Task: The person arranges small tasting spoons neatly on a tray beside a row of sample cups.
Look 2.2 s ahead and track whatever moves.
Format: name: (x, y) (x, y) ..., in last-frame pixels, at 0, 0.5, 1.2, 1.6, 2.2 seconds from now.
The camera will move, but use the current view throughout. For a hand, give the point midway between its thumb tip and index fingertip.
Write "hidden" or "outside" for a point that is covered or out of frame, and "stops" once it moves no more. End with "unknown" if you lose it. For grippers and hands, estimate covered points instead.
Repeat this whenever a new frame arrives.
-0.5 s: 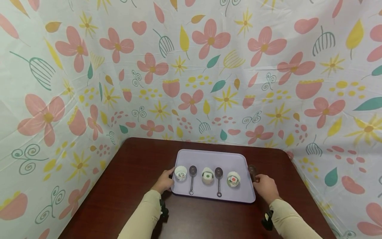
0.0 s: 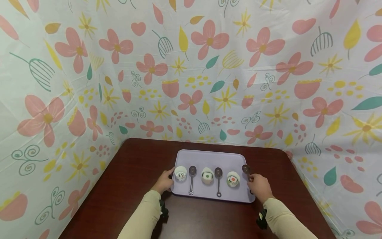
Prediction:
right hand: (256, 181) (253, 184) (251, 187) stops

